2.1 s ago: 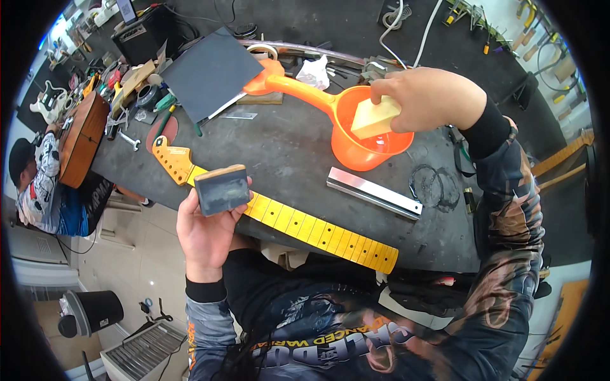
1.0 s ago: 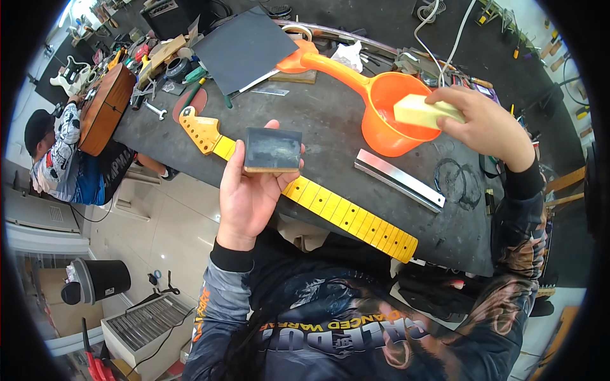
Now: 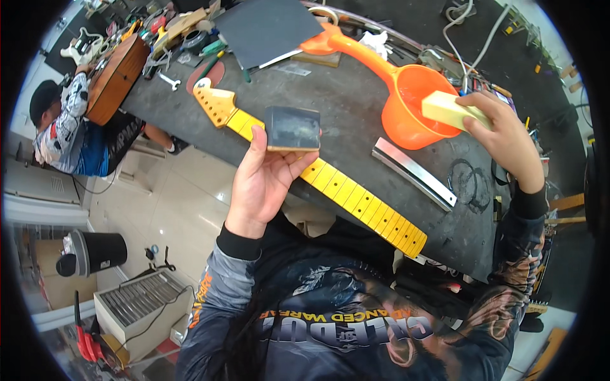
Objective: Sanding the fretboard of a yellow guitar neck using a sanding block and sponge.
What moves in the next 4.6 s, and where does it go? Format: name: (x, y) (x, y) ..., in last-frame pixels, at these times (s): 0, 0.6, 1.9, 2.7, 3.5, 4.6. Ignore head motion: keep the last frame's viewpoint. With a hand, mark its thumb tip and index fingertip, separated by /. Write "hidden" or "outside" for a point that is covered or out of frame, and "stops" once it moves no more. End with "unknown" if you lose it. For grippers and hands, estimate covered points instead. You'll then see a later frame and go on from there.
wooden sanding block with dark sandpaper: (293, 129) (210, 157) (396, 210) (392, 198) (308, 156) (253, 130)
pale yellow sponge bar: (455, 111) (268, 120) (415, 232) (412, 224) (440, 112) (440, 114)
left hand: (245, 124)/(294, 117) (175, 167)/(217, 144) (388, 239)/(416, 211) (382, 221)/(407, 184) (317, 171)/(311, 141) (261, 144)/(252, 119)
right hand: (471, 118)/(466, 100) (283, 137)/(271, 111) (435, 238)/(403, 200) (430, 226)/(397, 201) (448, 111)/(455, 94) (399, 256)/(419, 231)

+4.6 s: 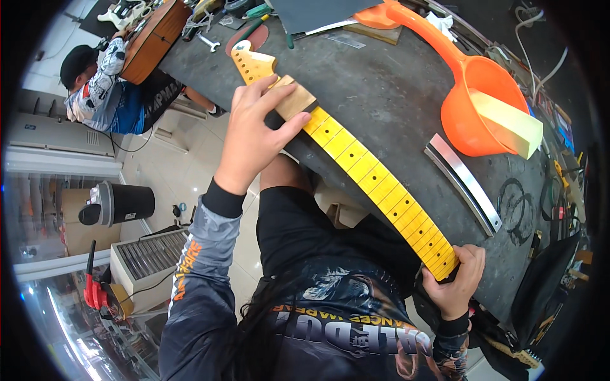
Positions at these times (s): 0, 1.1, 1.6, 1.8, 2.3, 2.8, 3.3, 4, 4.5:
wooden sanding block with dark sandpaper: (293, 99) (295, 105) (296, 105) (296, 103) (277, 84) (322, 117) (314, 110) (308, 117) (293, 106)
left hand: (300, 116)/(293, 87) (284, 135)/(293, 100) (305, 137)/(297, 97) (308, 129)/(293, 98) (302, 110)/(292, 96) (328, 141)/(320, 115) (327, 140)/(321, 114) (322, 143)/(317, 117) (309, 129)/(302, 107)

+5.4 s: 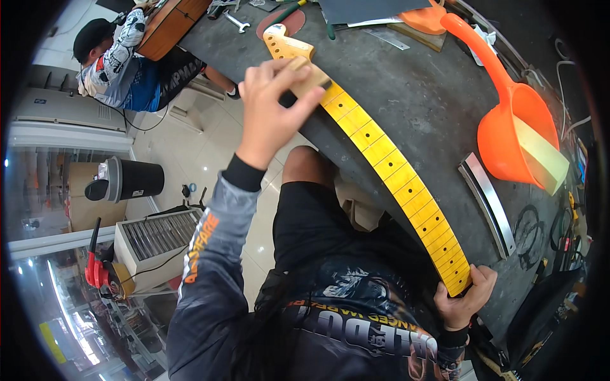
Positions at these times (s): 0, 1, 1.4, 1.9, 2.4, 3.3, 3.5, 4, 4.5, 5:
wooden sanding block with dark sandpaper: (307, 79) (316, 84) (325, 87) (421, 198) (447, 239) (335, 115) (400, 181) (367, 133) (420, 182) (374, 139)
yellow guitar neck: (384, 155) (384, 155) (384, 155) (384, 155) (384, 155) (338, 135) (337, 133) (344, 130) (346, 136) (349, 134)
left hand: (330, 110)/(322, 84) (340, 108)/(333, 85) (348, 113)/(337, 91) (417, 213)/(424, 188) (441, 275)/(460, 242) (357, 147)/(362, 120) (396, 195)/(404, 166) (384, 165)/(387, 138) (414, 199)/(419, 165) (395, 173)/(397, 141)
right hand: (443, 282)/(472, 267) (443, 282)/(474, 266) (425, 267)/(459, 245) (421, 260)/(455, 243) (437, 274)/(466, 252) (399, 234)/(431, 210) (398, 232)/(431, 210) (402, 229)/(436, 211) (401, 222)/(463, 181) (401, 223)/(475, 181)

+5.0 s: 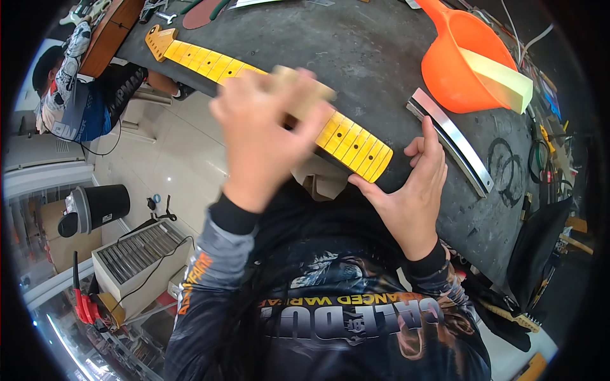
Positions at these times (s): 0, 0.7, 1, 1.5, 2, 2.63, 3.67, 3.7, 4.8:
wooden sanding block with dark sandpaper: (303, 93) (283, 90) (284, 89) (379, 151) (291, 98) (280, 100) (311, 128) (342, 149) (349, 158)
left hand: (335, 125)/(328, 90) (322, 114)/(314, 83) (327, 114)/(318, 82) (379, 166)/(379, 129) (332, 128)/(323, 95) (317, 131)/(307, 95) (339, 152)/(332, 126) (351, 167)/(348, 136) (353, 178)/(351, 142)
right hand: (356, 178)/(427, 115) (355, 178)/(428, 116) (355, 178)/(428, 114) (361, 179)/(432, 114) (364, 181)/(428, 113) (366, 180)/(420, 114) (368, 180)/(406, 122) stops

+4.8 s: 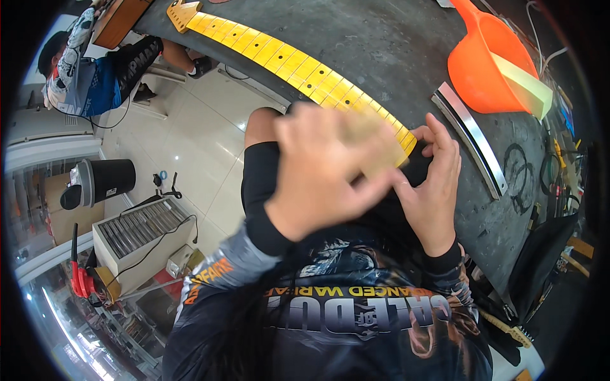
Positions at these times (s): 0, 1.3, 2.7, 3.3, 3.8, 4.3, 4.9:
wooden sanding block with dark sandpaper: (370, 143) (338, 111) (365, 125) (382, 114) (348, 92) (391, 120) (374, 109)
left hand: (372, 163)/(374, 126) (362, 145)/(362, 107) (370, 139)/(366, 100) (387, 134)/(382, 95) (382, 125)/(374, 88) (399, 145)/(399, 107) (390, 142)/(390, 102)
right hand: (386, 167)/(427, 113) (384, 167)/(426, 112) (385, 166)/(440, 105) (386, 160)/(472, 112) (386, 160)/(478, 117) (386, 161)/(479, 122) (409, 180)/(475, 137)

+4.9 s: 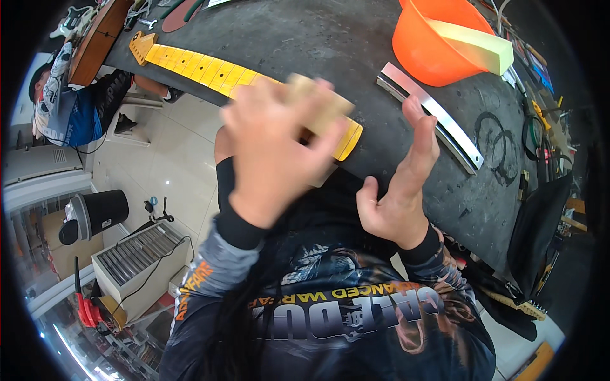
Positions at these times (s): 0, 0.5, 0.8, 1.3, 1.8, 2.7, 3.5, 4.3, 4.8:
wooden sanding block with dark sandpaper: (318, 105) (365, 131) (362, 131) (254, 82) (363, 129) (259, 88) (349, 157) (267, 116) (326, 149)
left hand: (341, 135)/(333, 94) (368, 146)/(360, 103) (365, 145)/(357, 105) (299, 102)/(285, 69) (362, 138)/(358, 103) (295, 112)/(278, 79) (351, 173)/(349, 132) (308, 148)/(295, 108) (329, 170)/(324, 126)
right hand: (370, 170)/(422, 109) (399, 183)/(446, 125) (402, 183)/(449, 127) (401, 182)/(442, 118) (396, 180)/(434, 107) (405, 172)/(430, 108) (407, 172)/(431, 100) (405, 172)/(426, 99) (396, 164)/(418, 100)

